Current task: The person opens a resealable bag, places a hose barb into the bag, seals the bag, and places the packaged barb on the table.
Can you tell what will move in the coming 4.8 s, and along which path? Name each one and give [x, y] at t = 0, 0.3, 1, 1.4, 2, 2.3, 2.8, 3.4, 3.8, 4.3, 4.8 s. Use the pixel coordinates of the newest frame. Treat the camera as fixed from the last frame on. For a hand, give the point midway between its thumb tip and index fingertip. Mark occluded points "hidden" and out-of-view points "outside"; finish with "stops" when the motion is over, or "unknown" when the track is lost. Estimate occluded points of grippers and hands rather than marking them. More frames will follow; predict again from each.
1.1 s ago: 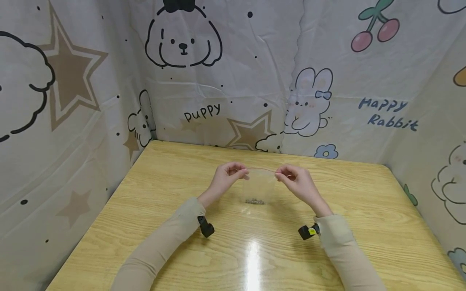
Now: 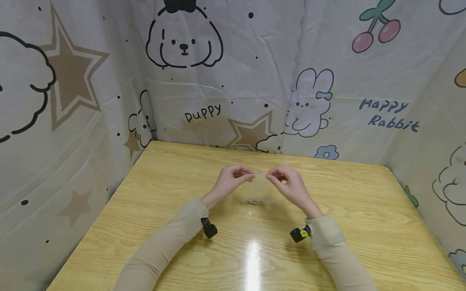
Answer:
clear resealable bag with metal hose barb: [256, 189] [256, 189] [256, 190] [256, 190] [257, 190] [257, 189] [257, 190] [258, 190] [257, 189] [253, 191] [252, 201]
left hand: [253, 174] [254, 174] [256, 174] [256, 174] [250, 173] [247, 172] [246, 172] [248, 172] [244, 168] [237, 167] [240, 177]
right hand: [266, 175] [263, 175] [260, 175] [260, 175] [268, 177] [270, 175] [274, 175] [269, 190] [266, 196] [266, 202] [265, 214]

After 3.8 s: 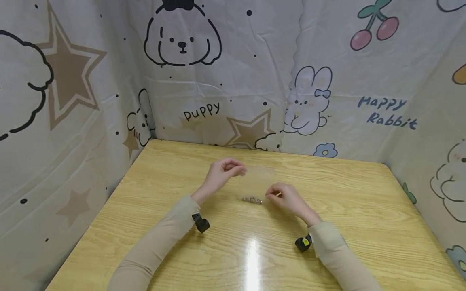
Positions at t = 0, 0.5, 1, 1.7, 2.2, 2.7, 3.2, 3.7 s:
clear resealable bag with metal hose barb: [256, 187] [252, 189] [251, 199] [253, 200] stops
left hand: [242, 167] [236, 165] [239, 175] [241, 177] [241, 178] [243, 178] [241, 177] [248, 187]
right hand: [265, 194] [265, 200] [264, 211] [267, 214] [269, 212] [269, 212] [270, 207] [273, 187]

